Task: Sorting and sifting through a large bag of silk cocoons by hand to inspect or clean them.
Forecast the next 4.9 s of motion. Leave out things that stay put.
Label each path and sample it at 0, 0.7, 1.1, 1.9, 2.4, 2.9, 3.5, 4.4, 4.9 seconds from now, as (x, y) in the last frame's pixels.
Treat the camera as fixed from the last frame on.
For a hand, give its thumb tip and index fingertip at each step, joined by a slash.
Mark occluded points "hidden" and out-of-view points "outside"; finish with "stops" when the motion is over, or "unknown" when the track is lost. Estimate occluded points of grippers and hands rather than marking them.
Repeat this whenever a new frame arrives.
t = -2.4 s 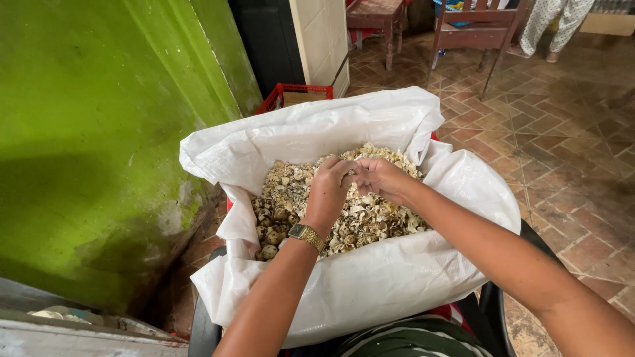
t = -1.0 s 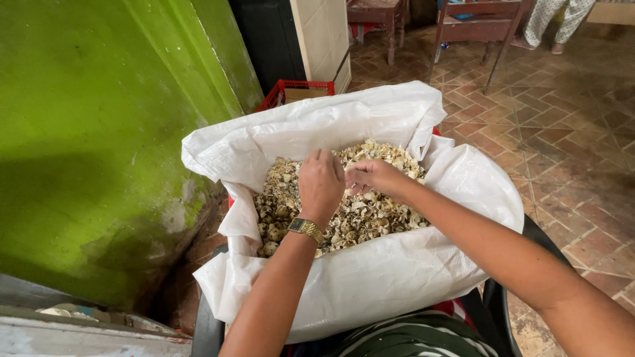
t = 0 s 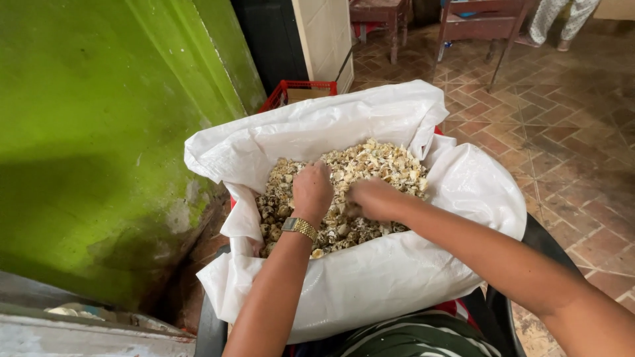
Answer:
handful of beige speckled cocoon pieces: (343, 198) (348, 179) (350, 176) (350, 170) (355, 168) (354, 168) (348, 174) (345, 168) (351, 167)
left hand: (329, 172)/(325, 179) (357, 181)/(349, 183) (345, 171)/(346, 171) (358, 172)/(351, 170) (364, 173)/(353, 169) (359, 173)/(357, 161) (355, 178)/(348, 170) (342, 167)/(342, 179) (361, 171)/(349, 174)
right hand: (346, 220)/(350, 211) (352, 174)/(347, 181) (352, 172)/(350, 186) (353, 165)/(344, 171) (358, 158)/(351, 172) (351, 166)/(352, 170) (347, 173)/(345, 176) (349, 166)/(345, 164) (353, 167)/(359, 182)

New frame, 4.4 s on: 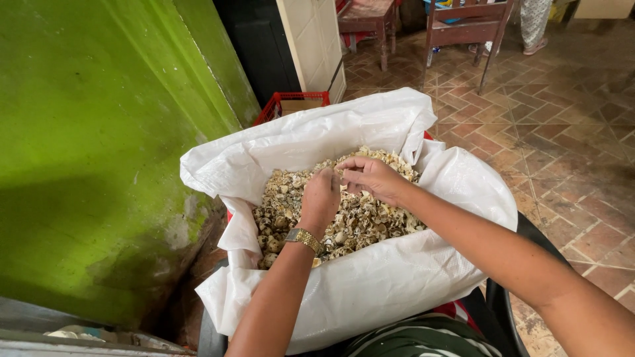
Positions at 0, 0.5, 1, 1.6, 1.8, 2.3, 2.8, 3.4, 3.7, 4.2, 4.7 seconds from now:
handful of beige speckled cocoon pieces: (338, 175) (344, 174) (340, 178) (340, 180) (334, 187) (342, 209) (335, 177) (326, 172) (321, 167) (321, 170) (326, 177)
left hand: (335, 174)/(336, 186) (353, 177)/(343, 181) (337, 168)/(332, 190) (332, 174)/(328, 184) (322, 183)/(319, 175) (342, 214)/(336, 209) (322, 188)/(326, 192) (308, 179)/(313, 181) (320, 175)/(306, 173) (308, 162)/(312, 178) (310, 175)/(307, 172)
right hand: (342, 173)/(338, 171) (345, 173)/(352, 188) (344, 172)/(335, 169) (351, 171)/(346, 177) (339, 194)/(333, 186) (367, 229)/(352, 220) (341, 165)/(339, 168) (332, 148)/(334, 152) (338, 169)/(323, 165) (318, 168)/(344, 181) (333, 168)/(322, 164)

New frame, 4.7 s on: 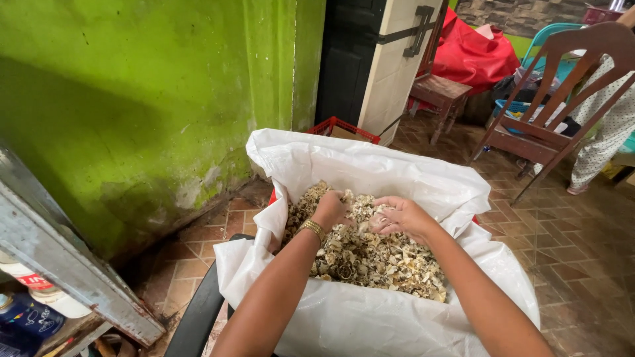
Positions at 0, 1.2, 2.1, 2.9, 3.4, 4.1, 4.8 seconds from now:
handful of beige speckled cocoon pieces: (365, 214) (375, 205) (374, 209) (374, 204) (364, 205) (365, 205) (369, 209)
left hand: (348, 205)/(346, 201) (385, 215)/(369, 202) (361, 217)/(358, 205) (369, 207)/(360, 202) (375, 207)/(360, 203) (371, 203)/(371, 208) (373, 203)/(374, 215)
right hand: (382, 210)/(372, 202) (377, 204)/(392, 192) (379, 218)/(377, 193) (382, 205)/(388, 198) (367, 214)/(364, 201) (374, 202)/(368, 211) (369, 212)/(367, 213)

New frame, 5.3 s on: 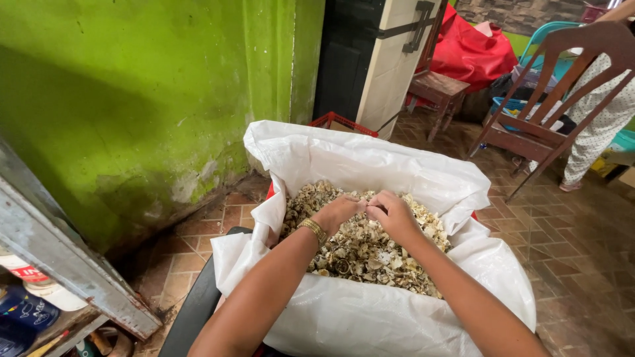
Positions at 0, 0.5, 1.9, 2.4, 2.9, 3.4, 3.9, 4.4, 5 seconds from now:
handful of beige speckled cocoon pieces: (364, 203) (370, 204) (364, 202) (357, 205) (365, 205) (368, 201) (363, 203) (366, 204) (348, 231)
left hand: (371, 203)/(365, 205) (371, 192)/(363, 202) (361, 210)/(350, 197) (360, 202)/(349, 201) (374, 202)/(368, 205) (377, 202)/(357, 195) (353, 195)/(362, 198) (373, 185)/(380, 184) (331, 225)/(328, 232)
right hand: (367, 208)/(369, 210) (378, 199)/(375, 209) (367, 206)/(371, 201) (357, 212)/(356, 196) (368, 206)/(367, 201) (375, 201)/(373, 198) (371, 201)/(378, 209) (371, 212)/(372, 215) (359, 245)/(355, 238)

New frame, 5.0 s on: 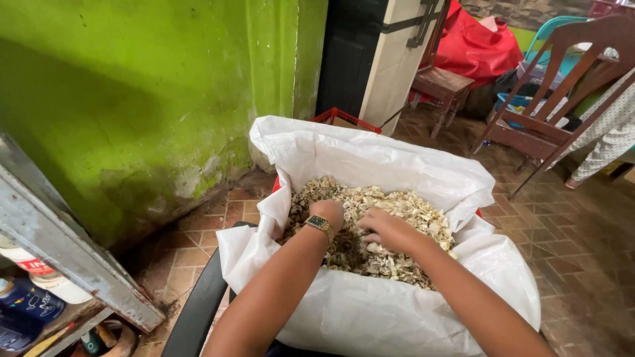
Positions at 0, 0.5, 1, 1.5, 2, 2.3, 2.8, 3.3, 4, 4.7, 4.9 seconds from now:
handful of beige speckled cocoon pieces: (351, 226) (364, 208) (365, 202) (368, 209) (362, 200) (370, 201) (363, 202) (372, 197) (347, 225) (366, 213) (368, 214)
left hand: (334, 220)/(330, 226) (363, 211)/(360, 210) (365, 198)/(362, 200) (370, 199)/(372, 200) (361, 189)/(360, 194) (375, 188)/(374, 205) (367, 189)/(369, 208) (371, 189)/(369, 212) (343, 208)/(337, 212) (367, 223)/(358, 225) (363, 225)/(359, 227)
right hand: (362, 240)/(358, 232) (369, 217)/(367, 212) (367, 200)/(364, 200) (365, 207)/(369, 205) (366, 204)/(358, 186) (369, 209)/(365, 202) (368, 204)/(361, 191) (367, 204)/(370, 217) (342, 253)/(336, 246) (369, 211)/(366, 211) (369, 212)/(364, 210)

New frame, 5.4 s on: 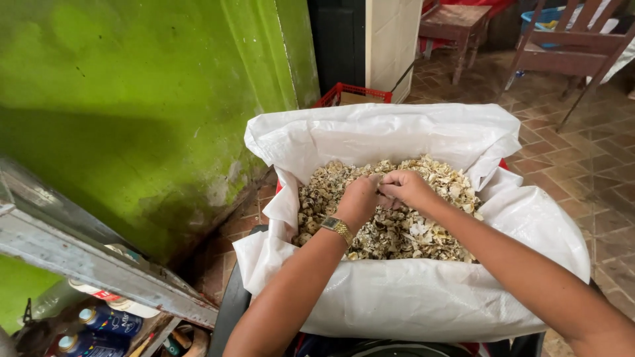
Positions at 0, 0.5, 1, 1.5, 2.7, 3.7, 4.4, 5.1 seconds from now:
left hand: (378, 194)/(378, 187) (374, 192)/(372, 198) (365, 190)/(362, 195) (374, 196)/(373, 190) (365, 190)/(363, 189) (379, 193)/(382, 183) (385, 176)/(384, 179) (382, 187)/(381, 187)

